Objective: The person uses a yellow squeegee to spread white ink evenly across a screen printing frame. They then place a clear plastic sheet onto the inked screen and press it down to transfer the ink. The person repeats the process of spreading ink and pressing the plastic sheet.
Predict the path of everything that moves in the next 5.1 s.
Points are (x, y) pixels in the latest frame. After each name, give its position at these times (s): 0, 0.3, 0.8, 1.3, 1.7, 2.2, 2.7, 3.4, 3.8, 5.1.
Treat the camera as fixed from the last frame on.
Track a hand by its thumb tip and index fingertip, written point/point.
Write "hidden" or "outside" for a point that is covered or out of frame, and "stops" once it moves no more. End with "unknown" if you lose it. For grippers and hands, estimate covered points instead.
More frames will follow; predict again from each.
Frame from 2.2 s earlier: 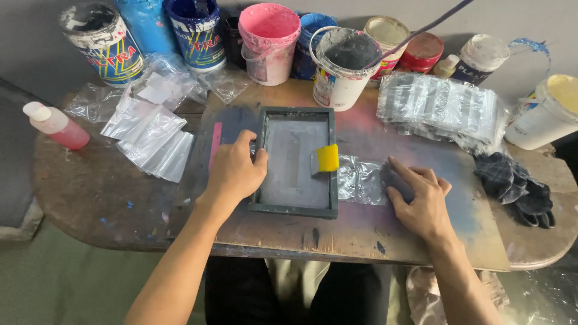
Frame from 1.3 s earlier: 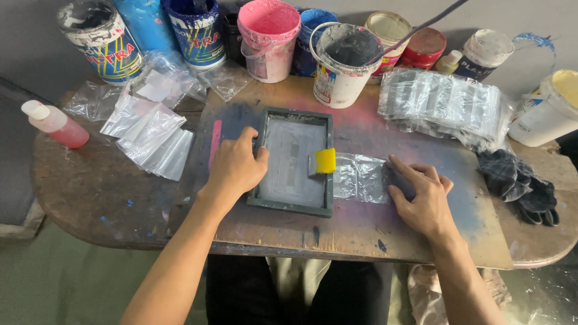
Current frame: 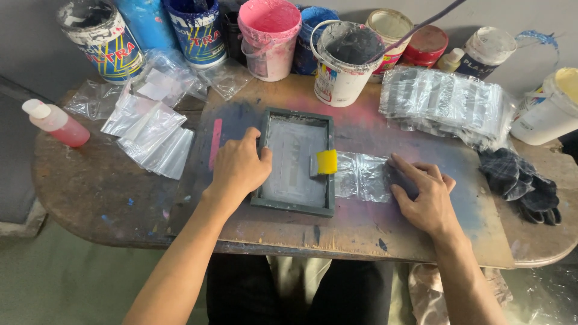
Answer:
yellow squeegee: (325, 162) (325, 162) (325, 162) (325, 162) (325, 162) (325, 162) (325, 162) (314, 164) (286, 139) (271, 190)
left hand: (265, 152)/(258, 140) (265, 152)/(258, 140) (264, 153)/(257, 138) (264, 155)/(257, 141) (265, 156)/(259, 127) stops
right hand: (397, 190)/(396, 156) (396, 190)/(396, 156) (396, 190)/(396, 156) (396, 190)/(395, 156) (397, 190)/(397, 156) (398, 191)/(397, 157) (399, 190)/(398, 157) (325, 162)/(339, 164) (304, 134)/(309, 130) (303, 184)/(298, 189)

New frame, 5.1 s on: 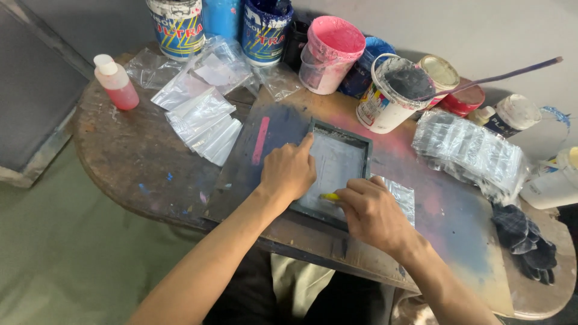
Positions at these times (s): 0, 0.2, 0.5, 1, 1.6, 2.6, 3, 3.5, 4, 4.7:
yellow squeegee: (330, 197) (339, 161) (329, 151) (322, 209) (336, 151) (337, 145) (323, 191) (346, 151) (334, 188) (332, 148)
right hand: (343, 198)/(337, 202) (348, 164)/(345, 161) (336, 151)/(332, 153) (351, 209)/(327, 209) (342, 153)/(340, 153) (341, 145)/(340, 144) (333, 189)/(326, 197) (352, 151)/(352, 151) (345, 191)/(338, 193) (340, 150)/(338, 149)

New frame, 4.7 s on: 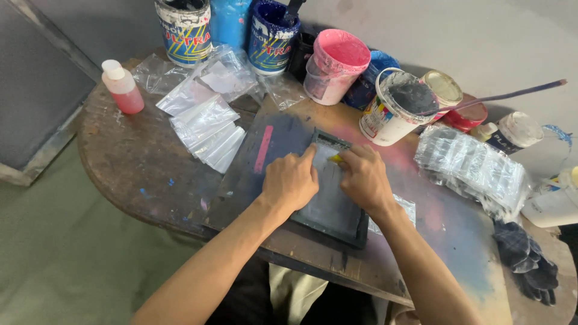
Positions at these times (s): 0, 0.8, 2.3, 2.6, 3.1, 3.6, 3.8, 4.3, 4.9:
yellow squeegee: (335, 159) (343, 168) (326, 209) (335, 201) (329, 173) (336, 195) (345, 160) (330, 195) (378, 191)
right hand: (343, 161)/(341, 161) (351, 168)/(349, 166) (344, 213)/(333, 215) (346, 203)/(338, 201) (337, 173)/(333, 179) (345, 195)/(341, 198) (351, 161)/(351, 161) (340, 195)/(335, 201) (386, 194)/(387, 179)

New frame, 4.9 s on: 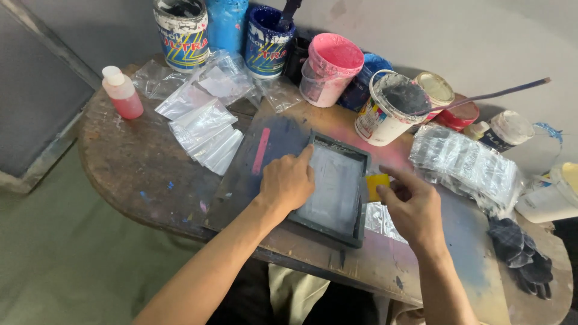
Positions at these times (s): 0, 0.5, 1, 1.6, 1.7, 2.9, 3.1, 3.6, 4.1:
dark screen printing frame: (329, 188) (329, 188) (332, 187) (334, 185) (333, 184) (298, 156) (304, 172) (296, 177) (296, 178)
yellow squeegee: (375, 187) (360, 195) stops
left hand: (304, 168)/(310, 150) (302, 166)/(301, 154) (313, 167)/(299, 159) (309, 168)/(301, 159) (309, 167)/(302, 159) (266, 133)/(259, 127) (276, 148)/(269, 143) (270, 155)/(262, 150) (271, 156)/(262, 150)
right hand: (383, 189)/(384, 174) (378, 186)/(381, 175) (381, 218)/(381, 186) (381, 221)/(383, 187) stops

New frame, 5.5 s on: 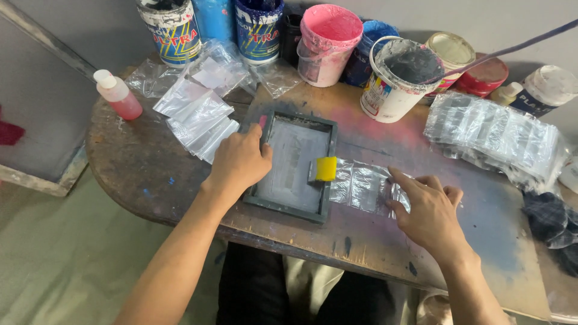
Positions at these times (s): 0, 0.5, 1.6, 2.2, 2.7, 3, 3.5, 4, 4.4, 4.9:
yellow squeegee: (324, 169) (324, 169) (295, 137) (281, 176) (296, 139) (284, 142) (276, 190) (293, 141) (276, 195) (291, 133)
left hand: (263, 146)/(256, 140) (265, 146)/(264, 125) (259, 142)/(265, 129) stops
right hand: (392, 205)/(391, 173) (405, 197)/(400, 167) (300, 135)/(301, 129) (292, 174)/(293, 184) (299, 141)/(301, 135) (290, 141)/(290, 144) (284, 190)/(282, 194) (301, 143)/(298, 142) (295, 191)/(284, 199) (294, 133)/(295, 133)

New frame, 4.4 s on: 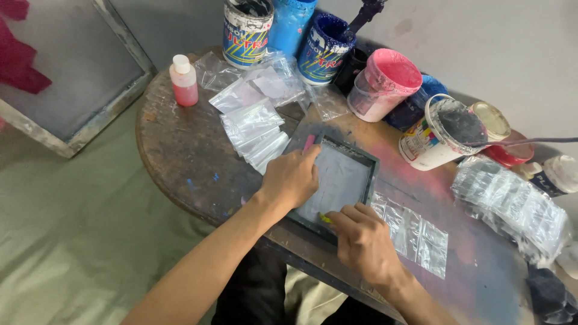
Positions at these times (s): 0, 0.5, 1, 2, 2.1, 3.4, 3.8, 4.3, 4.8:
yellow squeegee: (325, 218) (341, 160) (321, 214) (318, 218) (328, 205) (343, 158) (326, 192) (345, 168) (320, 207)
right hand: (343, 219)/(330, 224) (343, 160)/(344, 161) (330, 217)/(324, 220) (330, 218)/(325, 223) (334, 207)/(330, 204) (345, 159)/(348, 155) (334, 195)/(329, 199) (352, 167)/(352, 165) (326, 209)/(325, 212)

